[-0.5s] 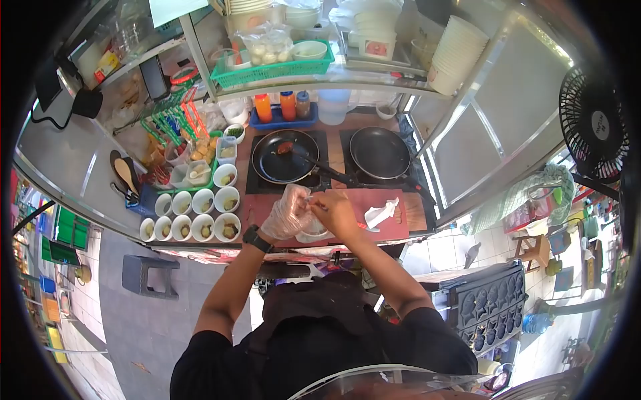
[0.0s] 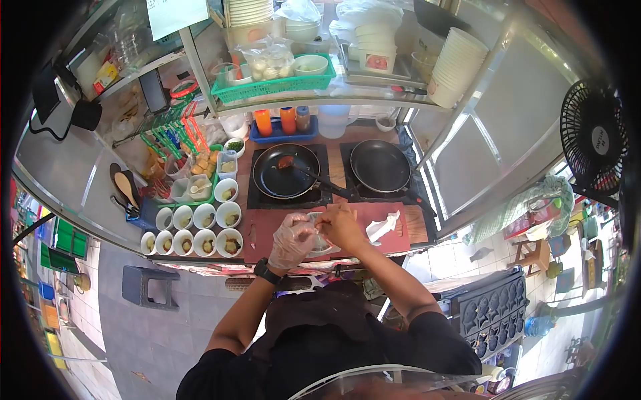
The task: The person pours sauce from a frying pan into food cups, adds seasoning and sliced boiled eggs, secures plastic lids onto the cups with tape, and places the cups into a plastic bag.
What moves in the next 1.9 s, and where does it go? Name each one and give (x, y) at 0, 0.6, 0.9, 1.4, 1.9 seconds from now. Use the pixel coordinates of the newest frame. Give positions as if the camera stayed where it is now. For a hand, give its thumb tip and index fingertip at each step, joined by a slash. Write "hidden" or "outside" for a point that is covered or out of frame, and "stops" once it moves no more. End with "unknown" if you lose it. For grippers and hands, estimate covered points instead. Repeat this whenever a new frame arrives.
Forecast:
translucent plastic bag of lids: (367, 17) (367, 17) (364, 12) (262, 162) (263, 191)
food cup with clear taped lid: (319, 235) (321, 233) (319, 235) (306, 238) (306, 238)
left hand: (316, 236)/(312, 232) (327, 246)/(311, 234) (331, 254)/(315, 230) (255, 173)/(251, 160) (251, 212)/(238, 187)
right hand: (319, 229)/(316, 225) (365, 78)/(369, 71) (384, 5)/(391, 4) (290, 176)/(278, 169) (308, 228)/(296, 181)

